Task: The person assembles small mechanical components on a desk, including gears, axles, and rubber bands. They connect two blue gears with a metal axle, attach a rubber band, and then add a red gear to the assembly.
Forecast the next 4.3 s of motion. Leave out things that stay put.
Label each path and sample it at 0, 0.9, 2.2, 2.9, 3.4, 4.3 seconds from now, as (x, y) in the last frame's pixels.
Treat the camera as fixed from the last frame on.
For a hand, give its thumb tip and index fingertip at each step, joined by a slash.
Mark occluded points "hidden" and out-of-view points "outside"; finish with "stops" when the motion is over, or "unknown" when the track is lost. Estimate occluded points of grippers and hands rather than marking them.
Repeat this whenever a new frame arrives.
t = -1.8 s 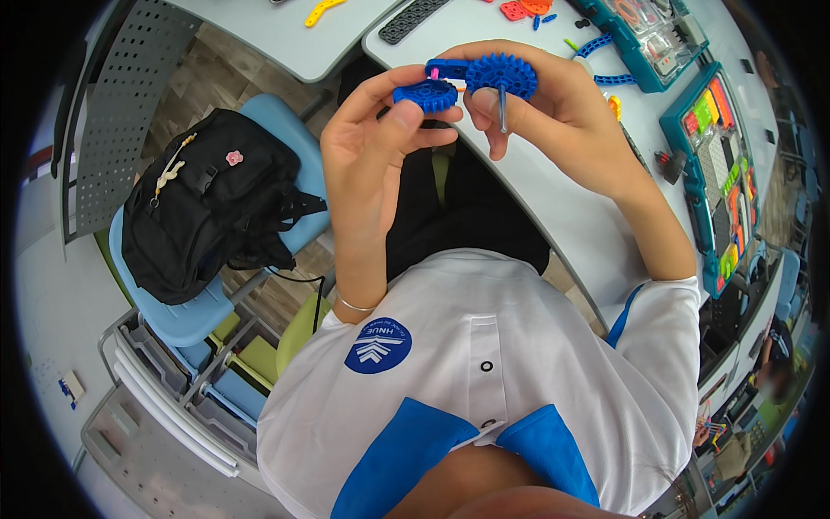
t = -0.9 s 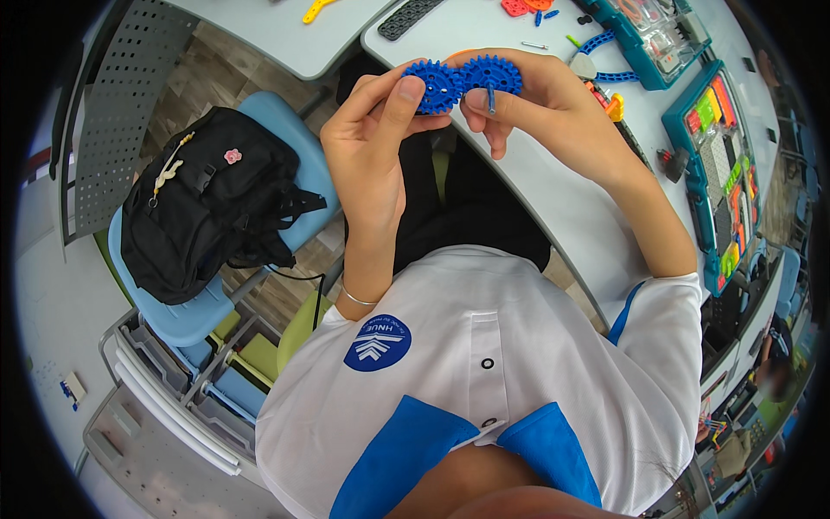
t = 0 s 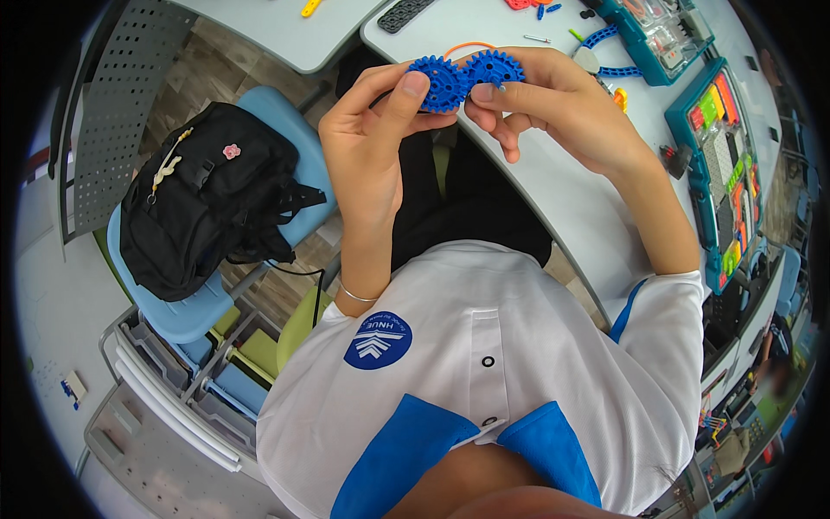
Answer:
blue gear with pink pin: (437, 84) (442, 88) (451, 92) (439, 77) (512, 139) (514, 174)
blue gear with beam and metal axle: (494, 74) (499, 73) (509, 74) (495, 69) (564, 113) (578, 177)
left hand: (415, 79)/(424, 64) (424, 76)/(434, 77) (439, 82)/(453, 68) (420, 66)/(430, 53) (514, 147)/(503, 94) (512, 195)/(514, 130)
right hand: (480, 97)/(479, 114) (473, 98)/(464, 98) (472, 102)/(487, 116) (506, 107)/(470, 43) (553, 153)/(562, 81) (576, 181)/(583, 155)

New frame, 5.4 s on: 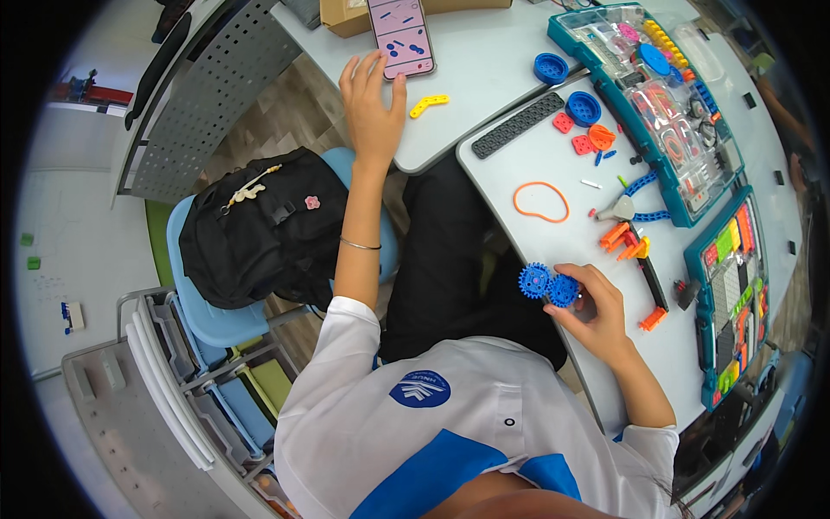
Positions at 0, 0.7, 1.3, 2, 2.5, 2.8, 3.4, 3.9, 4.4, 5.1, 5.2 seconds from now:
blue gear with pink pin: (536, 280) (534, 280) (535, 280) (533, 280) (532, 281) (532, 280) (532, 280) (540, 278) (554, 273) (565, 261) (570, 259)
blue gear with beam and metal axle: (562, 291) (561, 290) (562, 290) (561, 290) (560, 290) (560, 290) (561, 289) (569, 289) (581, 284) (591, 270) (597, 267)
left hand: (406, 77)/(390, 57) (417, 86)/(412, 64) (418, 86)/(402, 62) (423, 87)/(400, 55) (428, 88)/(407, 54) (426, 84)/(399, 52) (420, 80)/(396, 57) (454, 137)/(455, 114) (554, 270)/(562, 256) (505, 204)/(508, 185) (504, 184)/(506, 164)

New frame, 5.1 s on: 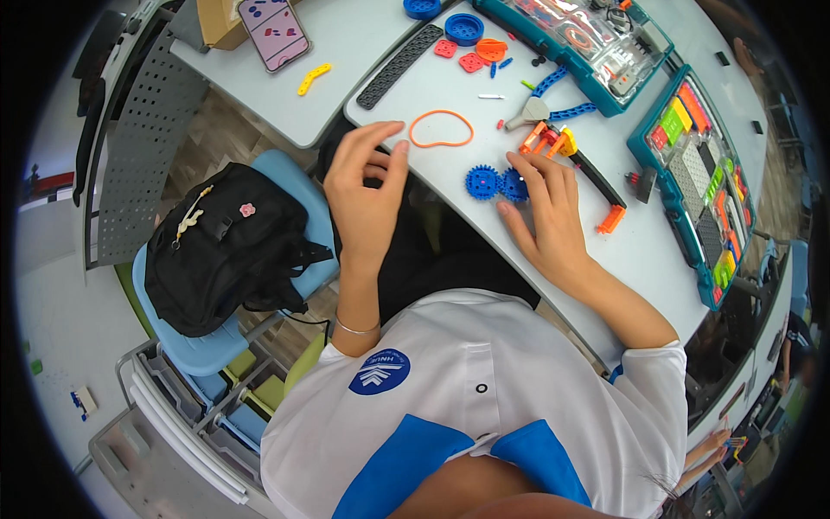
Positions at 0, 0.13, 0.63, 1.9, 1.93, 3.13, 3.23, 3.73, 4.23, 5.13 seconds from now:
red square plate: (471, 62) (471, 62) (471, 62) (471, 62) (471, 62) (471, 62) (471, 62) (463, 83) stops
small blue pin: (506, 62) (506, 62) (506, 62) (439, 83) (440, 82) (460, 83) (460, 83) hidden hidden hidden
small blue pin: (493, 70) (493, 70) (493, 70) hidden hidden (495, 71) (496, 74) (469, 78) stops
left hand: (402, 146)/(398, 126) (395, 127)/(391, 107) (441, 56)/(438, 37) (438, 95)/(429, 77) (438, 95)/(428, 76) (453, 98)/(450, 69) (457, 102)/(451, 70) (461, 97)/(453, 75) (462, 98)/(456, 76) (419, 74)/(414, 56)
right hand: (506, 204)/(513, 158) (510, 200)/(517, 154) (552, 104)/(547, 83) (452, 76)/(440, 70) (455, 76)/(439, 69) (505, 67)/(501, 56) (506, 73)/(502, 63) (488, 73)/(479, 66) (483, 79)/(479, 69) (477, 76)/(480, 71)

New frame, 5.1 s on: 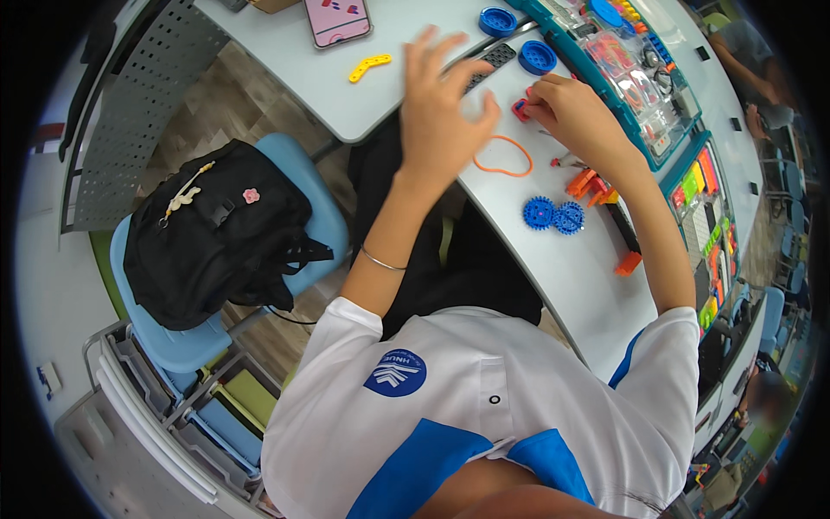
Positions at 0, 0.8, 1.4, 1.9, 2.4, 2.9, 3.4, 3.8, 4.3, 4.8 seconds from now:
blue gear with pink pin: (539, 213) (539, 213) (539, 213) (539, 213) (539, 213) (539, 213) (538, 188) (544, 85) (571, 116) (558, 116)
blue gear with beam and metal axle: (568, 218) (568, 218) (568, 218) (568, 218) (568, 218) (568, 218) (568, 202) (566, 116) (534, 112) (524, 102)
red square plate: (523, 110) (529, 113) (531, 114) (535, 118) (543, 107) (511, 120) (511, 117) (515, 122) stops
left hand: (485, 93)/(488, 74) (318, 46)/(325, 20) (321, 41)/(324, 17) (514, 126)/(518, 98) (529, 128)/(526, 99) (513, 126)/(513, 106) (511, 127)/(518, 103) (515, 128)/(521, 91) (544, 138)/(540, 91) (526, 114)/(527, 83)
right hand: (535, 108)/(537, 102) (535, 115)/(542, 110) (534, 112)/(544, 106) (535, 105)/(536, 95) (550, 105)/(547, 91) (586, 175)/(586, 146) (567, 210)/(562, 185) (573, 103)/(554, 96) (551, 128)/(544, 90) (554, 112)/(541, 97)

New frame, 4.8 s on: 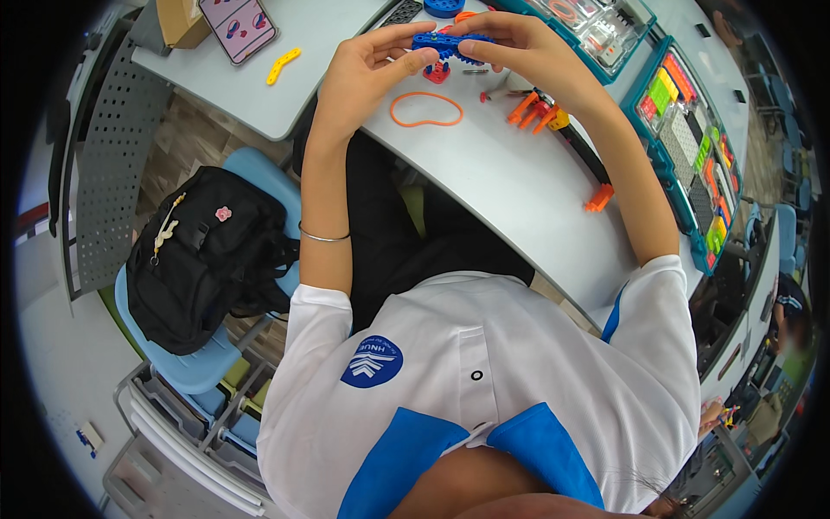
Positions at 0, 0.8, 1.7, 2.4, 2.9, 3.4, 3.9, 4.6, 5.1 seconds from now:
blue gear with pink pin: (472, 49) (471, 48) (436, 7) (441, 14) (477, 59) (479, 61) (475, 68) (483, 72) (488, 76)
blue gear with beam and metal axle: (433, 48) (430, 45) (394, 18) (399, 23) (437, 50) (439, 51) (436, 60) (447, 75) (451, 89)
red square plate: (437, 71) (437, 71) (437, 71) (437, 71) (437, 71) (437, 71) (437, 71) (435, 63) (432, 54)
orange rubber band: (425, 109) (425, 109) (437, 105) (468, 72) (463, 78) (463, 78) hidden hidden (462, 54)
left hand: (437, 58)/(435, 28) (429, 57)/(431, 28) (380, 26)/(388, 5) (390, 34)/(395, 10) (434, 60)/(440, 30) (434, 60)/(443, 31) (431, 68)/(438, 37) (432, 75)/(435, 67) (433, 106)/(439, 70)
right hand: (465, 47)/(453, 38) (465, 41)/(459, 35) (476, 110)/(477, 106) (507, 84)/(505, 76) (459, 71)/(454, 39) (460, 80)/(455, 42) (461, 83)/(452, 50) (478, 87)/(458, 63) (491, 90)/(481, 64)

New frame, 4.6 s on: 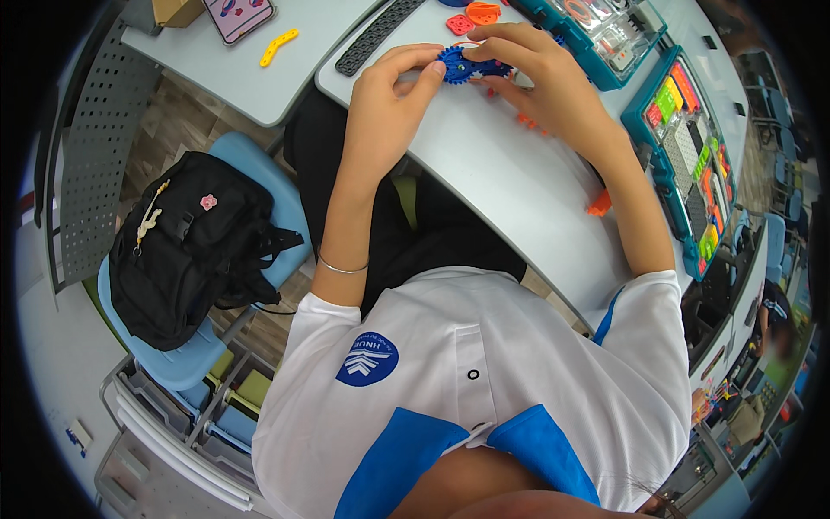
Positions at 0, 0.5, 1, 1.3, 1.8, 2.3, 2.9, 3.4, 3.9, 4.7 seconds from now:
blue gear with pink pin: (494, 65) (507, 72) (544, 88) (526, 112) (501, 135) (503, 134) (478, 108) (518, 114) (525, 111) (519, 121)
blue gear with beam and metal axle: (455, 65) (465, 81) (485, 129) (474, 132) (473, 124) (463, 115) (419, 99) (471, 99) (475, 97) (485, 97)
red square plate: (447, 52) (449, 43) (476, 91) (474, 94) (460, 91) (454, 91) (412, 75) (463, 78) (460, 76) (460, 97)
orange rubber band: hidden (482, 46) (493, 73) (470, 68) (495, 94) (472, 86) (446, 79) (468, 101) (490, 123) (499, 138)
small blue pin: hidden hidden (457, 91) (456, 98) (453, 108) hidden hidden hidden hidden hidden
small blue pin: hidden (469, 57) (495, 94) (490, 98) (481, 104) hidden hidden hidden hidden hidden
left hand: (441, 64)/(443, 56) (446, 97)/(456, 60) (465, 148)/(469, 98) (458, 151)/(448, 89) (463, 154)/(444, 78) (459, 134)/(443, 88) (412, 115)/(398, 70) (443, 115)/(430, 69) (235, 31)/(238, 4) (230, 42)/(236, 15)
right hand: (487, 80)/(469, 54) (505, 85)/(501, 58) (516, 103)/(516, 92) (496, 118)/(498, 70) (489, 140)/(478, 85) (479, 130)/(469, 75) (472, 138)/(481, 90) (485, 118)/(472, 71) (490, 111)/(474, 75) (496, 94)/(463, 87)

